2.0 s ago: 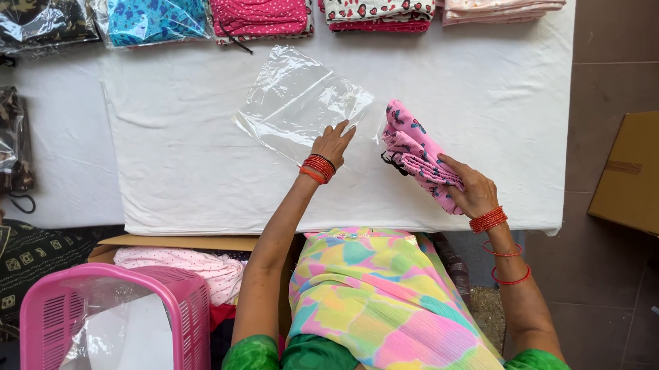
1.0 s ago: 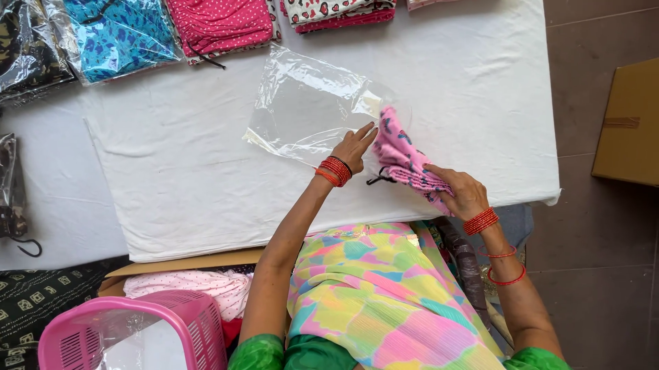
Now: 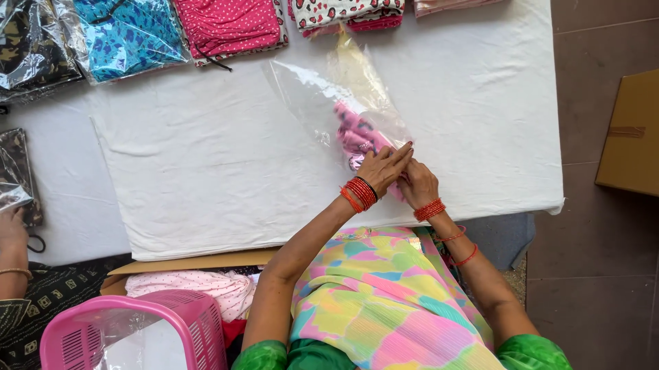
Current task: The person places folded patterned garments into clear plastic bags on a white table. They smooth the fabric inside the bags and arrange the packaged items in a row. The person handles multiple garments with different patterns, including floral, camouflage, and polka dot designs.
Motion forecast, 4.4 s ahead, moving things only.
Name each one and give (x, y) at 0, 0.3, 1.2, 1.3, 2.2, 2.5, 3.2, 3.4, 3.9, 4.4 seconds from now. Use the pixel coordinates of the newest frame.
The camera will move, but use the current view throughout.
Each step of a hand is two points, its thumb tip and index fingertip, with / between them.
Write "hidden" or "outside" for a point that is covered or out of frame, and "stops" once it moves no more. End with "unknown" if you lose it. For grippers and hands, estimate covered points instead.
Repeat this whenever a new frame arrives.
pink butterfly-print garment: (362, 141) (375, 109) (335, 123) (343, 119) (350, 124) (335, 127) (317, 121) (315, 122) (305, 118) (300, 129)
clear plastic bag: (340, 103) (360, 95) (325, 126) (336, 124) (342, 130) (329, 129) (314, 127) (314, 128) (299, 126) (312, 134)
left hand: (386, 178)/(410, 149) (392, 177)/(415, 156) (370, 190)/(385, 164) (373, 188)/(390, 163) (403, 189)/(420, 165) (384, 185)/(401, 165) (376, 188)/(384, 170) (377, 192)/(387, 173) (315, 173)/(300, 157) (301, 145)/(267, 144)
right hand: (396, 177)/(397, 164) (378, 163)/(381, 149) (366, 148)/(364, 133) (365, 150)/(364, 128) (321, 160)/(310, 141) (297, 162)/(286, 143) (294, 158)/(281, 144) (285, 151)/(275, 129) (273, 159)/(258, 146) (284, 118)/(273, 95)

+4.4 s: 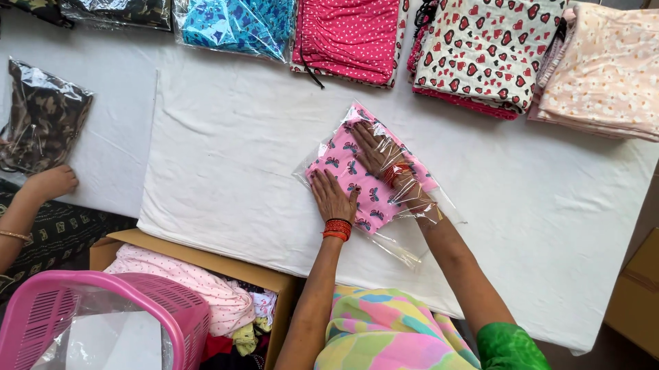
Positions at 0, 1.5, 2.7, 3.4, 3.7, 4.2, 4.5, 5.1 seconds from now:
pink butterfly-print garment: (366, 170) (370, 168) (391, 212) (372, 208) (362, 207) (357, 198) (355, 186) (346, 152)
clear plastic bag: (375, 180) (381, 179) (372, 183) (357, 180) (347, 182) (358, 173) stops
left hand: (358, 185)/(324, 169) (324, 191)/(325, 192) (326, 193)/(324, 194) (443, 218)/(440, 211) (433, 206)/(435, 195) (438, 205)/(432, 206) (440, 206)/(435, 208) (398, 183)/(404, 166)
right hand: (355, 153)/(354, 127) (376, 220)/(374, 219) (432, 222)/(443, 205) (427, 222)/(426, 210) (413, 219)/(415, 211) (401, 221)/(403, 198) (387, 201)/(390, 173) (383, 184)/(381, 161)

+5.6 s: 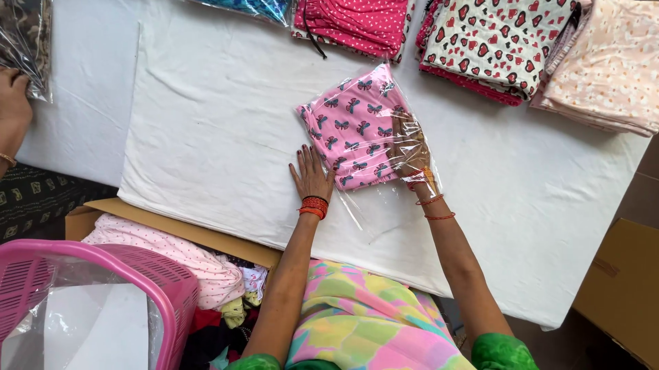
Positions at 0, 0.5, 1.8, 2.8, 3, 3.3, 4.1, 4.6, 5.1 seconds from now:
pink butterfly-print garment: (354, 131) (357, 134) (366, 129) (382, 138) (382, 138) (382, 146) (370, 162) (367, 155) (379, 151)
clear plastic bag: (362, 144) (363, 149) (368, 143) (388, 151) (390, 153) (387, 155) (373, 161) (367, 155) (379, 152)
left hand: (337, 169)/(312, 149) (314, 119)/(284, 111) (338, 141)/(322, 118) (363, 230)/(378, 215) (370, 233)/(380, 228) (369, 240)/(373, 234) (336, 206)/(339, 208) (401, 218)/(398, 196) (391, 189)/(388, 187)
right hand: (385, 145)/(394, 119) (355, 137)/(356, 126) (335, 160)/(331, 134) (480, 202)/(467, 189) (467, 196)/(455, 192) (464, 207)/(464, 203) (434, 180)/(432, 181) (421, 171)/(432, 161) (435, 170)/(440, 160)

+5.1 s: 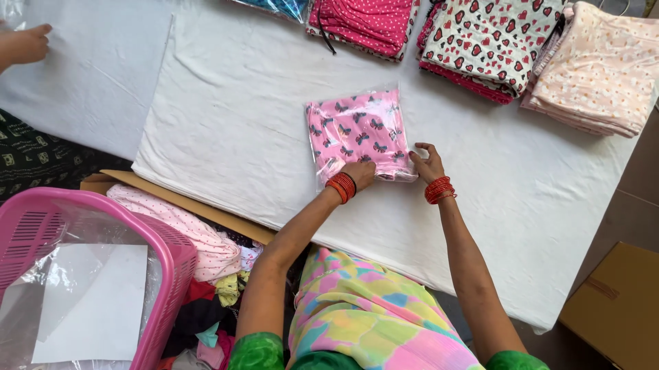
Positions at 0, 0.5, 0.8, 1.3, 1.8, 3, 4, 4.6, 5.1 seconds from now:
pink butterfly-print garment: (358, 134) (343, 120) (312, 85) outside outside outside stops
clear plastic bag: (358, 134) (337, 117) (308, 84) outside outside outside stops
left hand: (369, 172)/(367, 171) (308, 95)/(316, 98) (271, 62)/(277, 65) outside outside (248, 9)/outside (247, 205)/(217, 202) (126, 249)/(95, 248) (177, 243)/(166, 227)
right hand: (411, 153)/(416, 146) (420, 141)/(375, 126) (363, 111)/(369, 91) outside outside (319, 31)/(332, 5) (384, 168)/(387, 146) (389, 176)/(390, 156) (388, 177)/(389, 156)

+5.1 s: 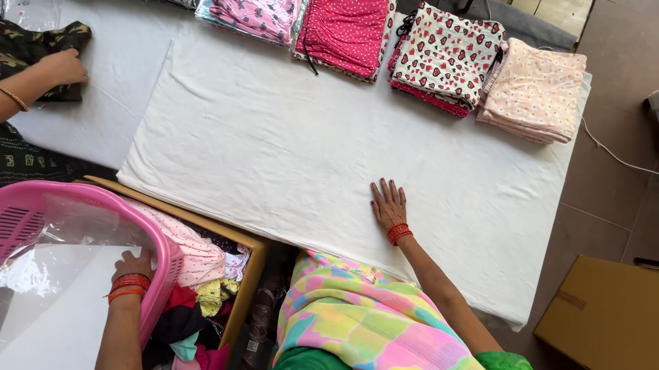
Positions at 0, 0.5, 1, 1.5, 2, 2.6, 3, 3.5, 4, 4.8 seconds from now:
clear plastic bag: hidden (92, 240) (195, 175) (306, 175) (309, 188) (321, 161) (322, 124) (315, 123) (281, 168) (306, 166)
left hand: (159, 268)/(149, 251) (139, 267)/(119, 256) (268, 211)/(265, 190) (371, 216)/(376, 216) (360, 226)/(367, 212) (266, 167)/(262, 165) (264, 143)/(261, 140) (261, 116)/(271, 110) (215, 115)/(245, 131) (261, 153)/(257, 128)
right hand: (372, 202)/(373, 183) (373, 205)/(374, 187) (371, 203)/(372, 185) (381, 188)/(378, 182) (369, 188)/(367, 182) (376, 171)/(376, 173) (394, 150)/(395, 150) (381, 150)/(380, 147) (342, 197)/(338, 192) (358, 203)/(351, 196)

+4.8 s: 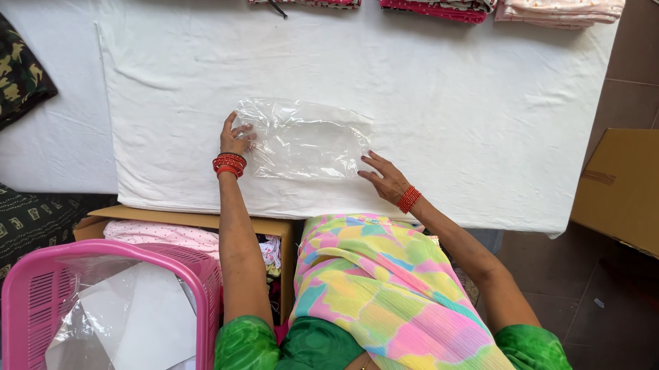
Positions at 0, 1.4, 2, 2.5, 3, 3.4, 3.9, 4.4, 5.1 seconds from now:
clear plastic bag: (304, 140) (238, 158) (278, 150) (253, 138) (271, 125) (274, 112) (299, 102) (302, 122) (298, 133)
pink polka dot garment: (307, 3) (307, 3) outside (395, 83) (398, 121) stops
left hand: (249, 142)/(234, 113) (16, 143)/(28, 137) (26, 126)/(26, 127) (278, 94)/(276, 79) (64, 134)/(60, 129) (2, 106)/(3, 100) (255, 90)/(251, 64) (249, 122)/(232, 108) (165, 263)/(126, 261)
right hand: (372, 179)/(362, 174) outside/(395, 2) (389, 4)/outside (422, 120)/(431, 113) (450, 143)/(463, 130) (319, 181)/(328, 132) (347, 140)/(347, 136) (360, 146)/(358, 138) (359, 144)/(356, 139)

